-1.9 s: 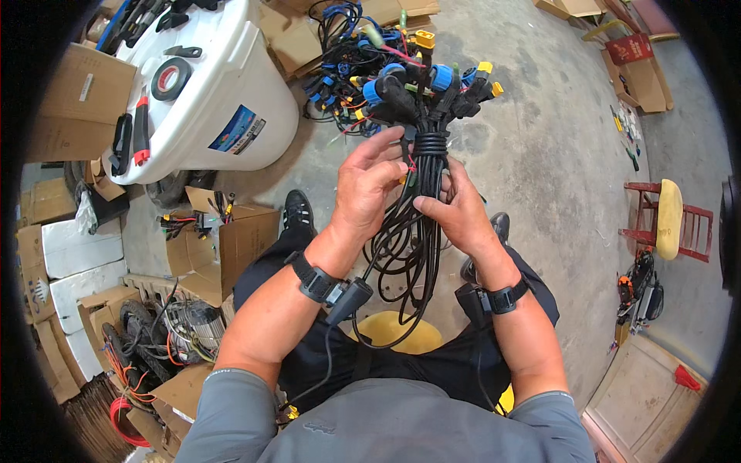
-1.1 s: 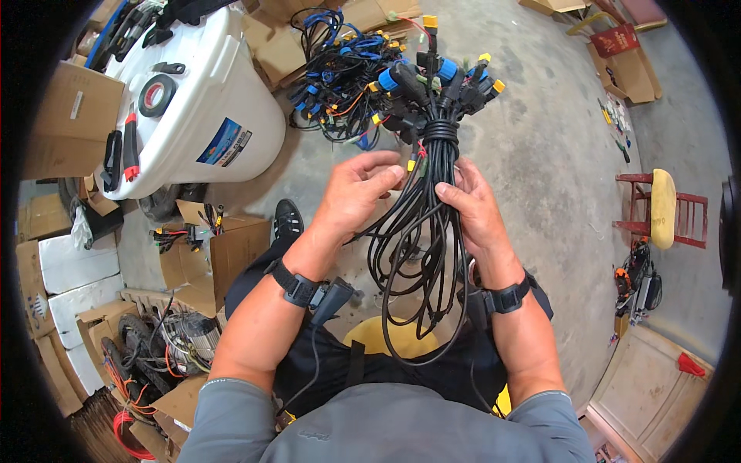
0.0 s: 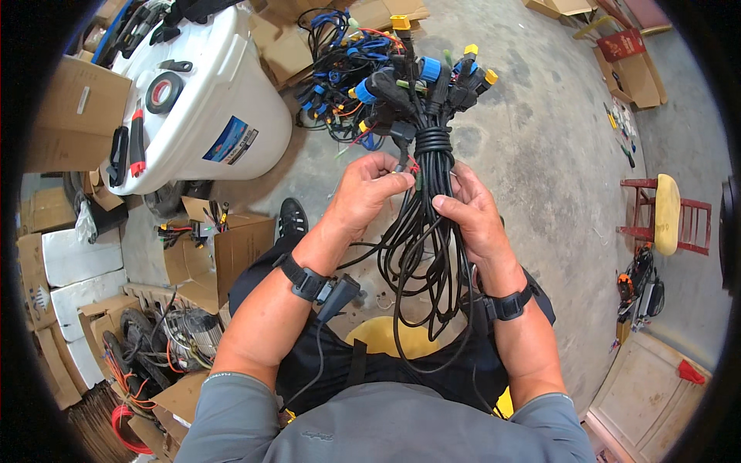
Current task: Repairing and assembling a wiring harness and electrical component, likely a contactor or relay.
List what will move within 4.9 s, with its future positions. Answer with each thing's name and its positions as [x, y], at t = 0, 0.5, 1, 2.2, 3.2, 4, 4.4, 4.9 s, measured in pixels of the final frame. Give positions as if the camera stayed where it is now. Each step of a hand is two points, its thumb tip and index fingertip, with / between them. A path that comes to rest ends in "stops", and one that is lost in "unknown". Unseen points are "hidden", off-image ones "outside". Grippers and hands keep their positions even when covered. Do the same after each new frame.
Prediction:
black wiring harness bundle with blue and yellow connectors: [432, 185] [432, 185] [431, 187] [423, 179] [382, 165] [350, 146] [354, 158] [357, 160]
left hand: [407, 178]/[409, 173] [410, 188]/[410, 176] [411, 194]/[413, 178] [415, 182]/[413, 169] [406, 167]/[411, 171] [373, 157]/[374, 141] [361, 139]/[366, 134] [359, 138]/[374, 133]
right hand: [438, 201]/[436, 158] [437, 203]/[438, 159] [434, 204]/[438, 162] [425, 205]/[438, 160] [389, 238]/[376, 200] [382, 246]/[405, 168] [374, 244]/[382, 204] [379, 228]/[387, 214]

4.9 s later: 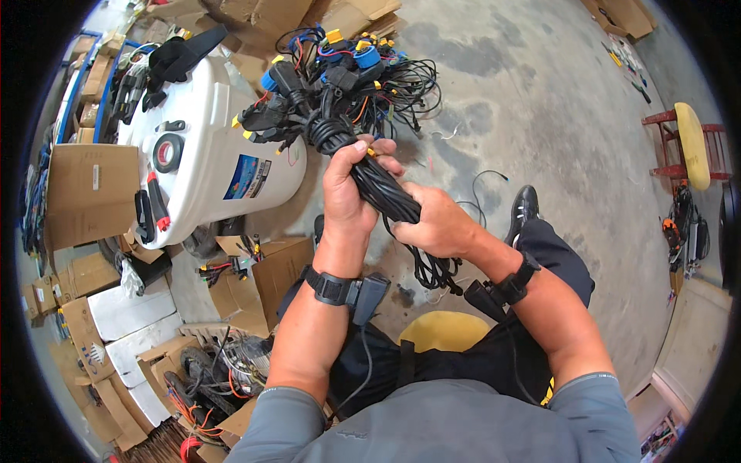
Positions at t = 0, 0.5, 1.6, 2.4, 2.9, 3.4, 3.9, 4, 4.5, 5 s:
black wiring harness bundle with blue and yellow connectors: [361, 168] [365, 153] [369, 171] [365, 185] [363, 182] [380, 181] [377, 182] [375, 180] [378, 178] [383, 182]
left hand: [356, 147]/[371, 138] [414, 169]/[415, 140] [376, 151]/[376, 148] [335, 137]/[342, 147] [336, 134]/[348, 139] [347, 142]/[367, 149] [332, 142]/[362, 151] [332, 141]/[365, 148] [340, 140]/[367, 153] [351, 139]/[380, 157]
right hand: [399, 228]/[405, 212] [403, 206]/[406, 167] [396, 228]/[392, 195] [446, 174]/[421, 193] [435, 230]/[420, 185] [458, 177]/[443, 160] [446, 174]/[441, 157] [449, 171]/[445, 155] [457, 162]/[431, 145] [437, 222]/[414, 157]

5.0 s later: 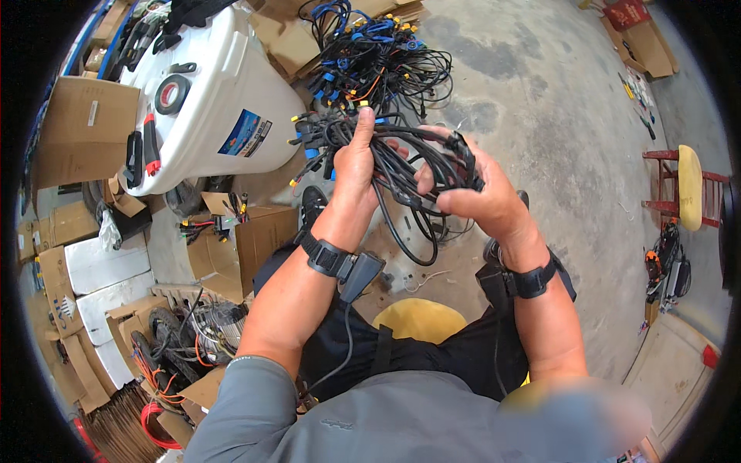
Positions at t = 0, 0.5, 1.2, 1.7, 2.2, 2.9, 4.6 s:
black wiring harness bundle with blue and yellow connectors: [388, 155] [400, 153] [465, 157] [448, 168] [423, 182] [426, 192] [374, 169]
metal and black latch mechanism with cable: [438, 230] [438, 230] [438, 230] [438, 230] [438, 230] hidden [456, 185]
left hand: [362, 108]/[387, 131] [378, 117]/[400, 130] [421, 147]/[417, 138] [452, 173]/[434, 137] [451, 190]/[425, 139] [446, 185]/[427, 140] [375, 169]/[361, 142]
right hand: [440, 201]/[425, 134] [420, 203]/[420, 139] [468, 139]/[477, 121] [438, 171]/[455, 136] [431, 193]/[439, 147] [440, 171]/[438, 159] [466, 192]/[469, 203]

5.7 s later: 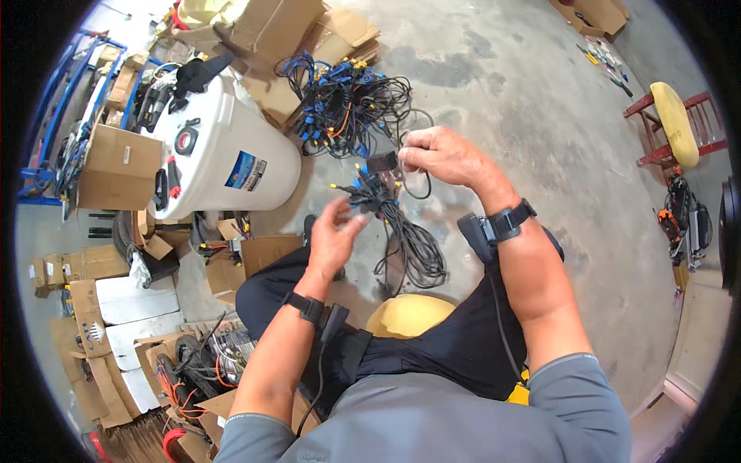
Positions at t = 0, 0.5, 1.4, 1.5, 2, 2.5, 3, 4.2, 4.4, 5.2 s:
metal and black latch mechanism with cable: [384, 166] [372, 209] [354, 219] [352, 217] [354, 164] [359, 127] [348, 132] [369, 160] [367, 158] [367, 149]
left hand: [361, 220]/[347, 198] [378, 221]/[369, 203] [333, 211]/[346, 207] [331, 205]/[345, 199] [330, 151]/[362, 162] [353, 143]/[356, 129] [342, 141]/[342, 129] [362, 155]/[371, 141] [365, 157]/[370, 139] [367, 160]/[367, 131]
right hand: [404, 149]/[411, 159] [383, 191]/[390, 203] [380, 187]/[387, 187] [383, 193]/[389, 190] [372, 167]/[365, 157] [369, 131]/[369, 137] [367, 141]/[372, 120] [377, 146]/[377, 143] [375, 146]/[375, 143] [371, 148]/[369, 139]

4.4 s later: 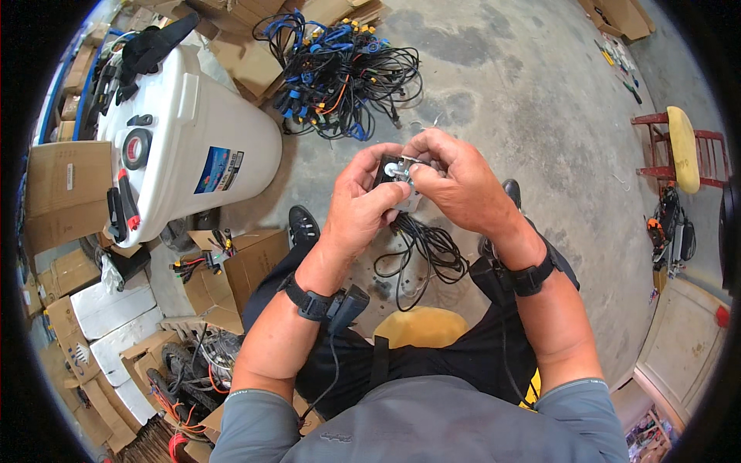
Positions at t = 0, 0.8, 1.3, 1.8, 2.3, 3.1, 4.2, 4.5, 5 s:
metal and black latch mechanism with cable: [399, 181] [403, 171] [403, 171] [403, 171] [410, 169] [409, 163] [402, 164] [401, 162] [399, 156]
left hand: [400, 184]/[402, 151] [407, 192]/[401, 142] [412, 195]/[404, 144] [396, 184]/[400, 140] [409, 182]/[406, 145] [403, 183]/[405, 142] [399, 180]/[400, 138] [402, 175]/[396, 135] [402, 174]/[395, 130]
right hand: [417, 170]/[412, 161] [412, 174]/[407, 157] [422, 174]/[406, 152] [415, 171]/[405, 149] [420, 180]/[414, 152] [419, 175]/[415, 149] [418, 167]/[413, 143] [416, 166]/[409, 138] [426, 149]/[424, 125]

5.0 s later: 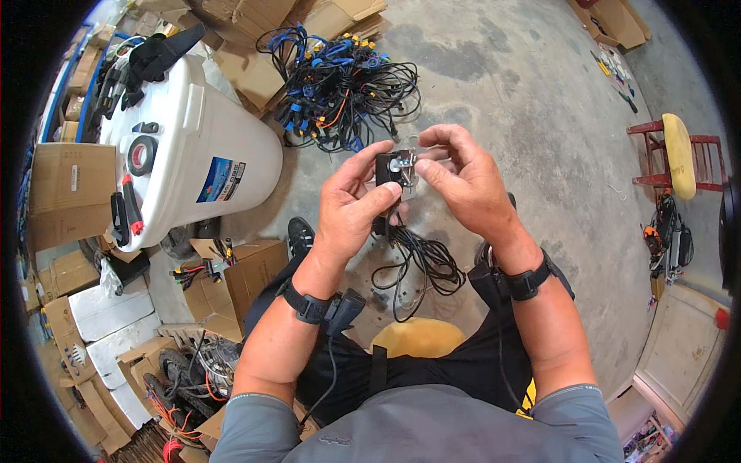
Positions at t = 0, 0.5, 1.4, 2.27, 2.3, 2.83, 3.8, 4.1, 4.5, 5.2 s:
metal and black latch mechanism with cable: [396, 171] [402, 178] [371, 138] [387, 161] [388, 164] [404, 186] stops
left hand: [398, 188]/[392, 146] [407, 190]/[400, 154] [358, 155]/[352, 123] [365, 163]/[370, 133] [367, 164]/[374, 135] [386, 176]/[396, 149] [393, 186]/[399, 155] [391, 187]/[397, 153] [391, 189]/[398, 154] [403, 195]/[403, 157]
right hand: [421, 164]/[420, 141] [419, 171]/[419, 166] [403, 196]/[402, 195] [432, 159]/[424, 142] [433, 158]/[424, 139] [424, 165]/[414, 159] [422, 168]/[414, 163] [422, 170]/[412, 163] [417, 180]/[412, 167] [420, 186]/[418, 170]

